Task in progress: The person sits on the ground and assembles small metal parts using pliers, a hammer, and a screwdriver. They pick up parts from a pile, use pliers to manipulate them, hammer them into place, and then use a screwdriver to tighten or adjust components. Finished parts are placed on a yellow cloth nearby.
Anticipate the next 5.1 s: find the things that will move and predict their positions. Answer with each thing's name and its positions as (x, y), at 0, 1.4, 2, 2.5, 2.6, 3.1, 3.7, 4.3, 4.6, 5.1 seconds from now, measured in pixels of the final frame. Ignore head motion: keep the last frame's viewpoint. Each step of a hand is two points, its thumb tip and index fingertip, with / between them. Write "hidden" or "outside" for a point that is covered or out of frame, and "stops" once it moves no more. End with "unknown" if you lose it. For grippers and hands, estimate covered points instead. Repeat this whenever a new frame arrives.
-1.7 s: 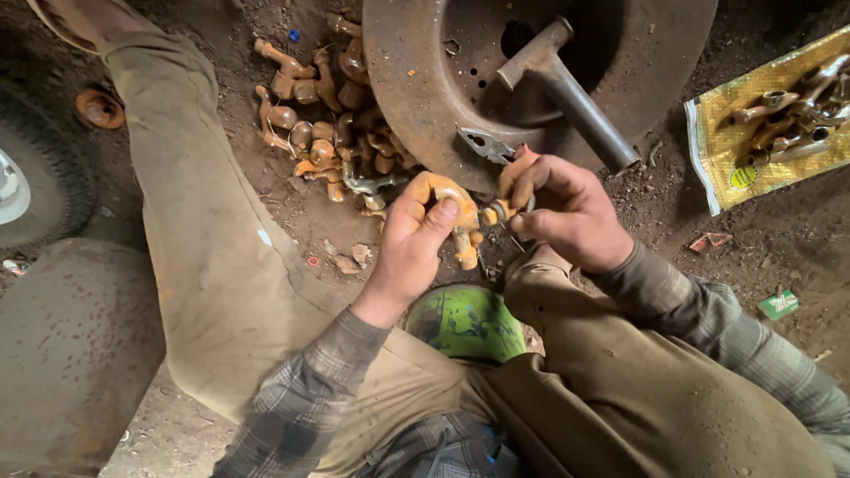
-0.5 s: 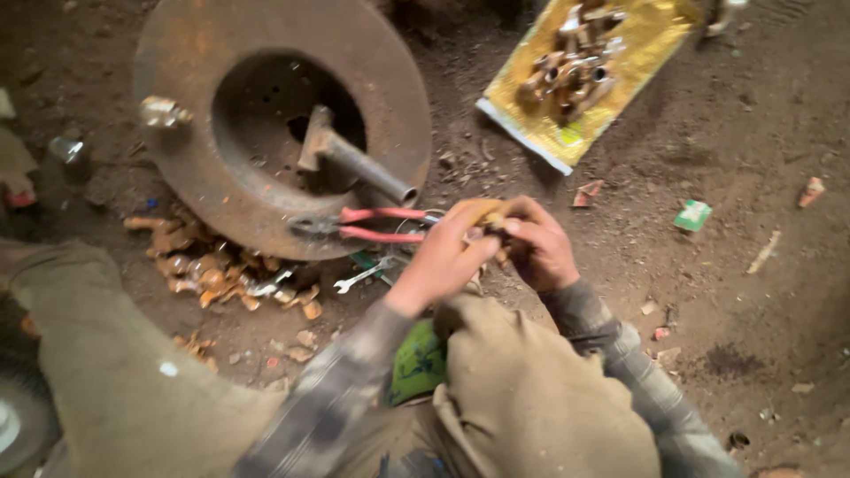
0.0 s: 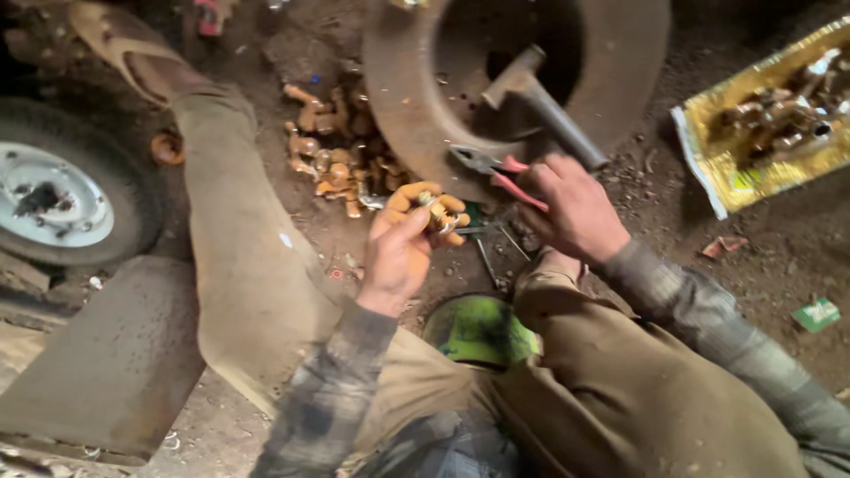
red-handled pliers: (502, 174) (426, 461) (431, 473) outside (435, 474) (428, 451) outside outside (370, 477) (357, 476)
brass tap spindle with chrome knob: (440, 215) outside outside outside outside (355, 446) (350, 406) (368, 374) (361, 359) (347, 363)
left hand: (424, 211)/(438, 190) outside outside outside outside (353, 416)/(344, 425) (361, 427)/(349, 392) (378, 388)/(372, 361) (372, 376)/(371, 349) (354, 381)/(362, 349)
right hand: (522, 210)/(524, 186) outside outside/(460, 466) outside/(442, 442) (469, 472)/(452, 430) (483, 429)/(471, 401) (462, 442)/(462, 422) (450, 447)/(460, 439) (450, 435)/(451, 430) (453, 426)/(442, 420)

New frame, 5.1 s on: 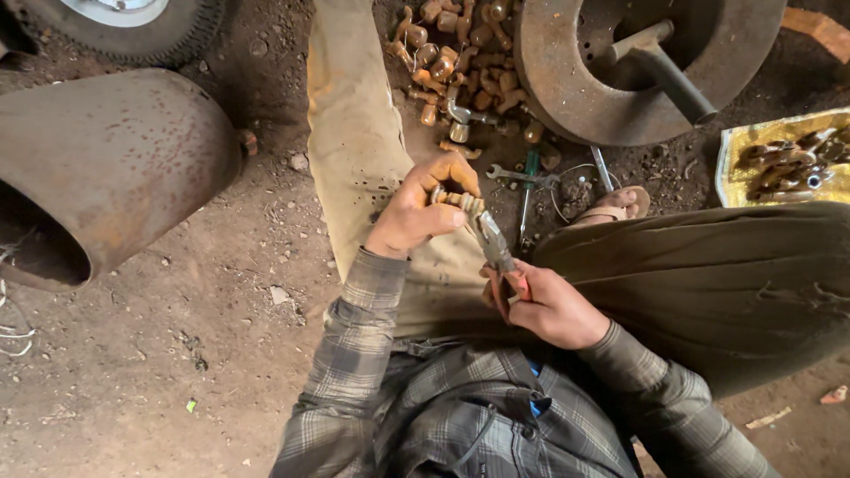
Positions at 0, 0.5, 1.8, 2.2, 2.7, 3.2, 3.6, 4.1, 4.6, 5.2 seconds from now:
red-handled pliers: (502, 263) (510, 260) (570, 238) (568, 239) (549, 236) (517, 202) (506, 222) stops
green-handled screwdriver: (529, 183) (529, 183) (529, 183) (529, 183) (529, 183) (529, 183) (539, 176) (557, 163) (573, 292) (569, 296)
brass tap spindle with chrome knob: (456, 200) (461, 199) (527, 285) (538, 301) (495, 236) (469, 113) (478, 114) (478, 126) (469, 195) (460, 198)
left hand: (460, 217)/(471, 195) (467, 219)/(476, 195) (534, 293)/(541, 273) (537, 313)/(544, 288) (508, 242)/(498, 220) (485, 117)/(468, 114) (492, 119)/(476, 113) (486, 134)/(484, 118) (478, 212)/(472, 188) (476, 211)/(459, 193)
right hand: (513, 312)/(508, 300) (518, 304)/(510, 294) (549, 280)/(536, 263) (545, 281)/(539, 271) (524, 279)/(542, 273) (509, 205)/(526, 210) (515, 159)/(544, 153) (585, 184)/(578, 171) (606, 334)/(601, 298) (592, 331)/(587, 300)

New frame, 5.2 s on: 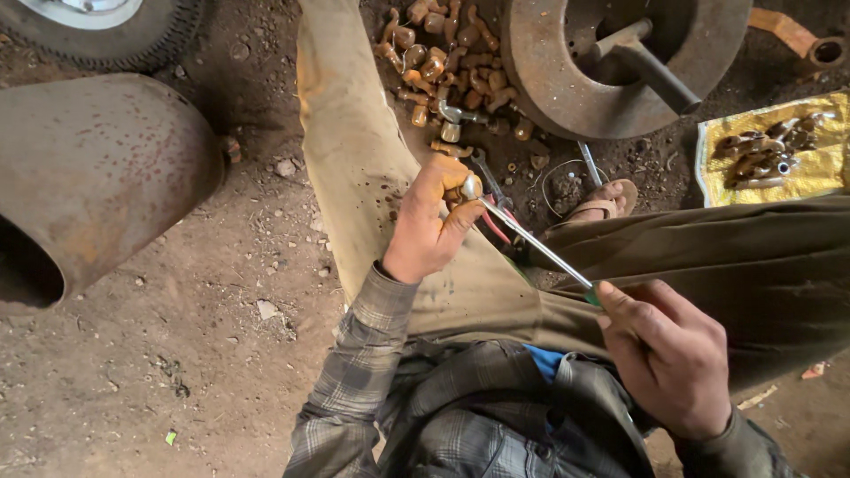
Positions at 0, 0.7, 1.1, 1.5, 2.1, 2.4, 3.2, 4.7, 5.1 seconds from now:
green-handled screwdriver: (582, 283) (581, 265) (591, 267) (578, 264) (594, 262) (683, 207) (631, 115) stops
brass tap spindle with chrome knob: (467, 190) (465, 182) (471, 186) (461, 182) (473, 186) (507, 169) (531, 98) (535, 104) (536, 105)
left hand: (485, 202)/(465, 185) (489, 204)/(466, 178) (493, 209)/(470, 178) (490, 201)/(463, 182) (490, 200)/(482, 173) (506, 180)/(503, 160) (527, 105)/(520, 86) (529, 113)/(526, 98) (527, 109)/(523, 106)
right hand: (610, 315)/(604, 284) (608, 292)/(607, 262) (622, 296)/(614, 263) (600, 286)/(592, 258) (595, 292)/(587, 253) (712, 239)/(704, 191) (658, 114)/(655, 97) stops

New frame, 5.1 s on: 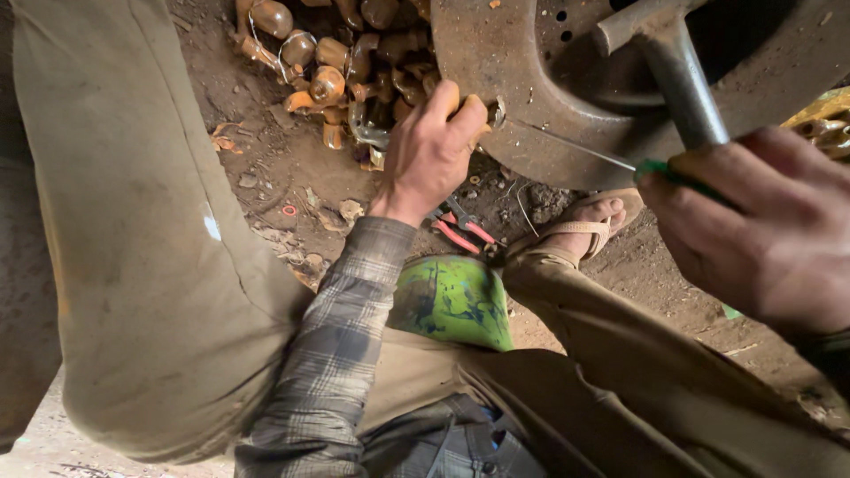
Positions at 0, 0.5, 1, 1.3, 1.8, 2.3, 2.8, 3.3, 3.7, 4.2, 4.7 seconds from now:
green-handled screwdriver: (631, 169) (547, 162) (537, 190) (642, 170) (637, 178) (624, 174) (616, 184) (628, 172) (637, 168) (616, 164) (513, 153)
brass tap spindle with chrome knob: (494, 114) (503, 110) (508, 108) (507, 107) (490, 114) (493, 112) (496, 113) (496, 114) (497, 115) (503, 116) (515, 108)
left hand: (480, 120)/(472, 120) (482, 117)/(482, 117) (502, 112)/(492, 107) (495, 109)/(488, 110) (480, 124)/(471, 117) (483, 121)/(468, 120) (487, 124)/(472, 121) (490, 127)/(472, 118) (489, 126)/(473, 120) (468, 122)/(482, 119) (482, 115)/(494, 111)
right hand: (660, 200)/(657, 189) (581, 234)/(598, 222) (545, 235)/(543, 218) (684, 201)/(682, 185) (659, 201)/(659, 195) (648, 202)/(651, 188) (649, 208)/(651, 203) (658, 205)/(654, 193) (663, 194)/(654, 184) (648, 198)/(644, 185) (525, 199)/(528, 169)

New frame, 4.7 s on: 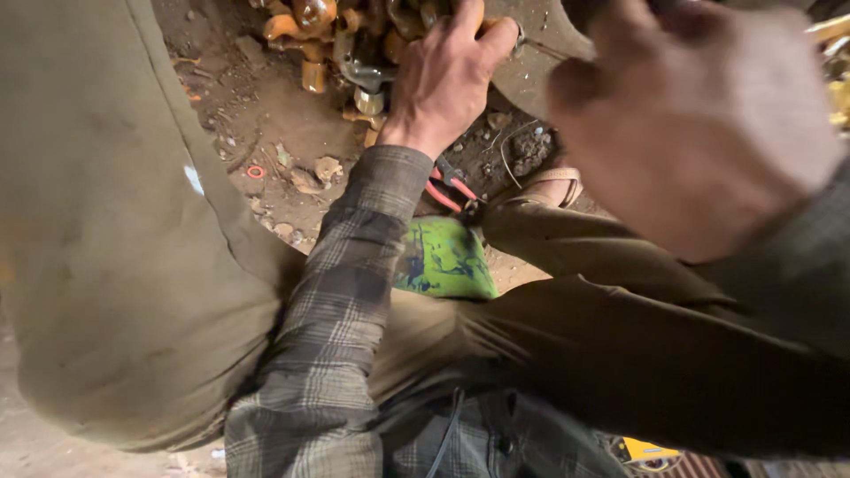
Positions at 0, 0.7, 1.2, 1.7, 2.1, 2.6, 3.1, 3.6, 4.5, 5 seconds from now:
green-handled screwdriver: (558, 54) (588, 96) (750, 177) (541, 452) outside (502, 409) (485, 407) (500, 453) (508, 453) outside
brass tap spindle with chrome knob: (515, 37) (504, 48) (554, 208) outside outside outside (338, 442) (350, 400) (369, 387) (368, 370)
left hand: (479, 47)/(494, 40) (492, 58)/(489, 41) (524, 235)/(561, 191) outside outside outside (369, 430)/(356, 435) (367, 399)/(372, 391) (366, 373)/(371, 372) (352, 361)/(358, 358)
right hand: (570, 104)/(571, 72) (606, 116)/(606, 94) (752, 219)/(775, 186) (573, 467)/(586, 461) outside (523, 432)/(512, 399) (506, 430)/(501, 397) (536, 466)/(520, 455) (542, 464)/(543, 466) outside

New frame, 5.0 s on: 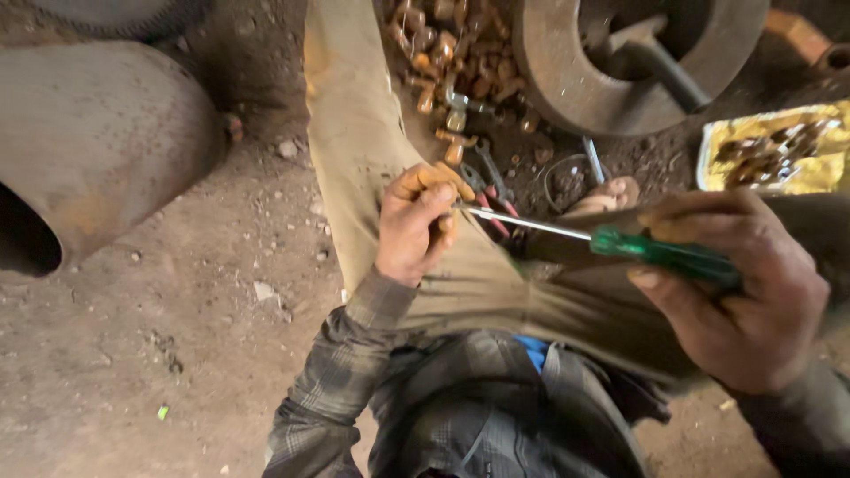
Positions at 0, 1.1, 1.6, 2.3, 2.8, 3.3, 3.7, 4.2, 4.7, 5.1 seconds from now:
green-handled screwdriver: (595, 239) (598, 109) (592, 102) (589, 105) (598, 89) (595, 93) (599, 86) (597, 96) (600, 92) (593, 97)
brass tap spindle with chrome knob: (452, 203) (458, 124) (460, 126) (458, 120) (458, 119) (456, 118) (456, 115) stops
left hand: (445, 183)/(447, 191) (456, 103)/(455, 104) (459, 106)/(458, 109) (454, 100)/(453, 104) (455, 100)/(454, 103) (452, 96)/(451, 100) (455, 94)/(454, 100) stops
right hand: (639, 259)/(662, 240) (631, 156)/(650, 98) (623, 145)/(645, 92) (633, 144)/(642, 112) (634, 137)/(642, 94) (627, 132)/(649, 85) (633, 125)/(657, 76) (633, 119)/(645, 84) (653, 119)/(652, 98) (650, 113)/(649, 94)

